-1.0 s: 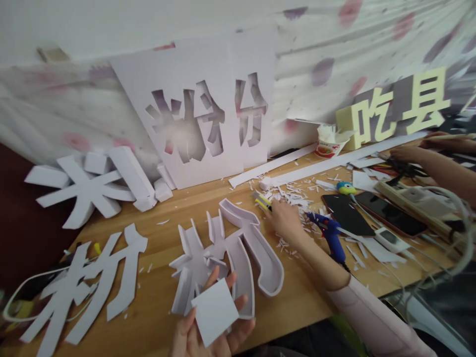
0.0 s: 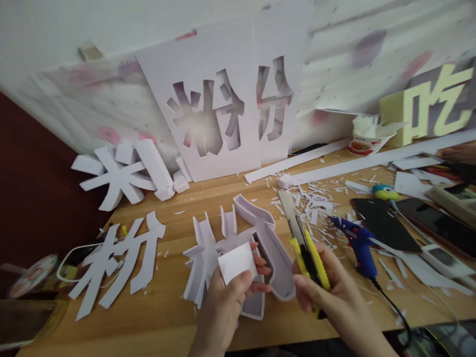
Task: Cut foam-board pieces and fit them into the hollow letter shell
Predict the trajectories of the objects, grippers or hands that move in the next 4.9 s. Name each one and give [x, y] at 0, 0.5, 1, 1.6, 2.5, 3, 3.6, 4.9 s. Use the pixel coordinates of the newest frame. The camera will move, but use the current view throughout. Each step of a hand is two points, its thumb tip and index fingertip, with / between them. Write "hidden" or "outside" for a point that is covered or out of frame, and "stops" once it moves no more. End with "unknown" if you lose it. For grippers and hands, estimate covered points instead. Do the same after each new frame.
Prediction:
small white foam-board piece: [238, 265] [208, 264] [261, 297] [259, 291] [236, 294] [239, 298] [233, 297] [232, 286]
yellow utility knife: [303, 252] [312, 263] [289, 269] [285, 271] [253, 307] [255, 319] [251, 323] [250, 306]
left hand: [252, 264]/[254, 245] [200, 247]/[213, 239] [248, 271]/[268, 282] [230, 290]/[266, 286] [262, 327]/[255, 277] [255, 332]/[256, 290] [255, 344]/[252, 286] [226, 300]/[237, 321]
right hand: [297, 267]/[298, 262] [290, 275]/[288, 273] [271, 286]/[273, 297] [271, 287]/[279, 312] [259, 335]/[262, 322] [261, 353]/[263, 329] [257, 356]/[263, 338] [253, 327]/[266, 330]

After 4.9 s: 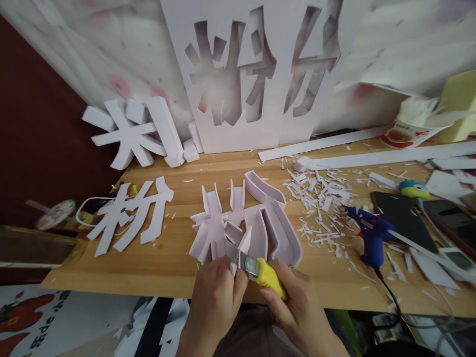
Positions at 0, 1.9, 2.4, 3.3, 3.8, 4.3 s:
small white foam-board piece: [242, 250] [280, 216] [280, 224] [300, 249] [299, 254] [298, 250]
yellow utility knife: [259, 270] [334, 242] [316, 231] [318, 278] [318, 283] [320, 286]
left hand: [235, 261]/[243, 280] [298, 216]/[280, 270] [287, 222]/[276, 239] [307, 231]/[290, 257] [304, 240]/[287, 264] [311, 232]/[289, 252]
right hand: [260, 287]/[268, 291] [321, 243]/[324, 255] [298, 237]/[303, 250] [328, 286]/[334, 294] [332, 285]/[329, 288] [330, 292]/[329, 301]

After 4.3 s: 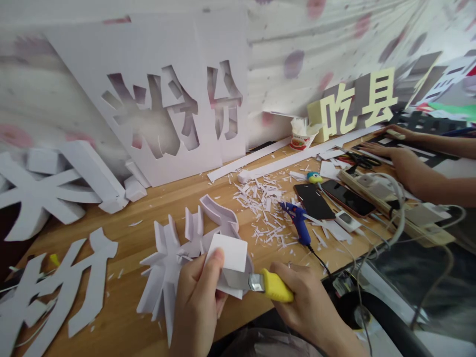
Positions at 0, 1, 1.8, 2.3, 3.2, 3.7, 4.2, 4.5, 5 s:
small white foam-board piece: [227, 264] [191, 270] [204, 268] [206, 263] [209, 255] [205, 259] [213, 258] [218, 257] [215, 267]
yellow utility knife: [266, 284] [276, 253] [246, 279] [276, 235] [249, 288] [248, 287] [270, 271] [258, 288] [276, 255]
left hand: [231, 244]/[224, 268] [187, 250]/[191, 268] [202, 250]/[195, 282] unknown
right hand: [273, 285]/[274, 294] [274, 261]/[278, 271] [263, 284]/[258, 283] [274, 249]/[276, 258] [265, 292]/[262, 296] [266, 290]/[258, 291] [272, 276]/[276, 286] [272, 296]/[269, 301] [277, 267]/[279, 273]

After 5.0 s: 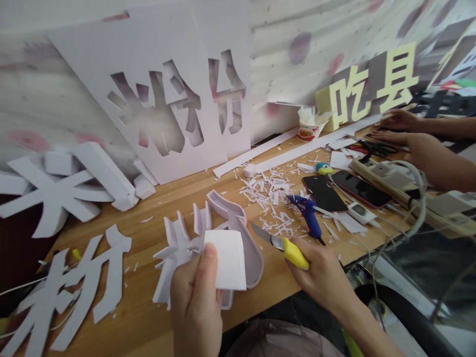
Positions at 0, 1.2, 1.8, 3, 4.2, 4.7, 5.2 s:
small white foam-board piece: [225, 260] [219, 245] [219, 246] [219, 267] [239, 272] [243, 259] [254, 267]
yellow utility knife: [286, 248] [277, 244] [280, 258] [262, 281] [269, 272] [275, 276] [279, 268]
left hand: [211, 240]/[214, 272] [213, 237]/[217, 268] [212, 232]/[212, 271] [215, 251]/[212, 297] [236, 255]/[227, 293] [235, 243]/[235, 283] [241, 258]/[243, 309]
right hand: [287, 259]/[289, 266] [275, 233]/[266, 237] [271, 262]/[270, 266] [273, 282]/[272, 283] [282, 267]/[279, 267] [271, 271]/[281, 289] [273, 261]/[281, 279]

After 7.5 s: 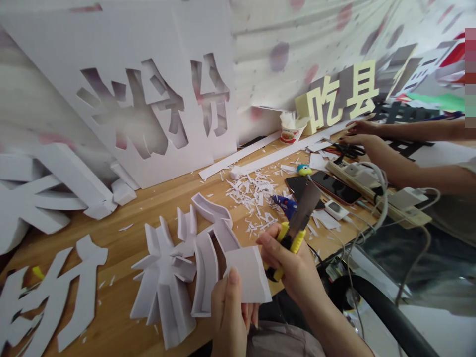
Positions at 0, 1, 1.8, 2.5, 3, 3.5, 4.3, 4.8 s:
small white foam-board piece: [247, 276] [232, 270] [240, 270] [241, 289] [245, 294] [238, 279] [243, 306] [248, 295]
yellow utility knife: [294, 230] [253, 269] [262, 276] [277, 241] [286, 246] [275, 256] [271, 239] [290, 255]
left hand: [233, 265]/[241, 308] [234, 265]/[243, 266] [230, 263]/[240, 256] [232, 276]/[246, 274] [260, 303]/[264, 310] [242, 279]/[249, 287] [226, 281]/[242, 276] [231, 289]/[246, 283]
right hand: [261, 227]/[264, 243] [257, 268]/[263, 271] [267, 266]/[273, 276] [261, 242]/[271, 255] [253, 249]/[258, 263] [265, 258]/[275, 268] [267, 246]/[275, 255] [249, 266]/[249, 264]

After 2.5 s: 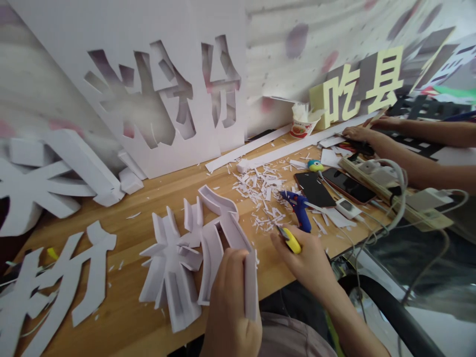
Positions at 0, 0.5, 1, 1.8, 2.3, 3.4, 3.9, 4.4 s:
small white foam-board piece: [251, 284] [253, 288] [246, 273] [252, 300] [257, 289] [244, 270] [247, 279] [236, 282]
yellow utility knife: [287, 237] [299, 243] [285, 252] [280, 234] [304, 252] [282, 253] [266, 261] [288, 234]
left hand: [241, 269]/[256, 268] [270, 298]/[273, 305] [250, 273]/[257, 281] [235, 274]/[251, 271] [239, 282]/[255, 278] [243, 267]/[254, 274] [233, 266]/[243, 258] [237, 271]/[248, 281]
right hand: [271, 237]/[280, 251] [265, 244]/[268, 258] [274, 254]/[284, 264] [276, 241]/[284, 251] [259, 261]/[259, 259] [264, 248]/[280, 265] [266, 254]/[272, 264] [263, 235]/[268, 245]

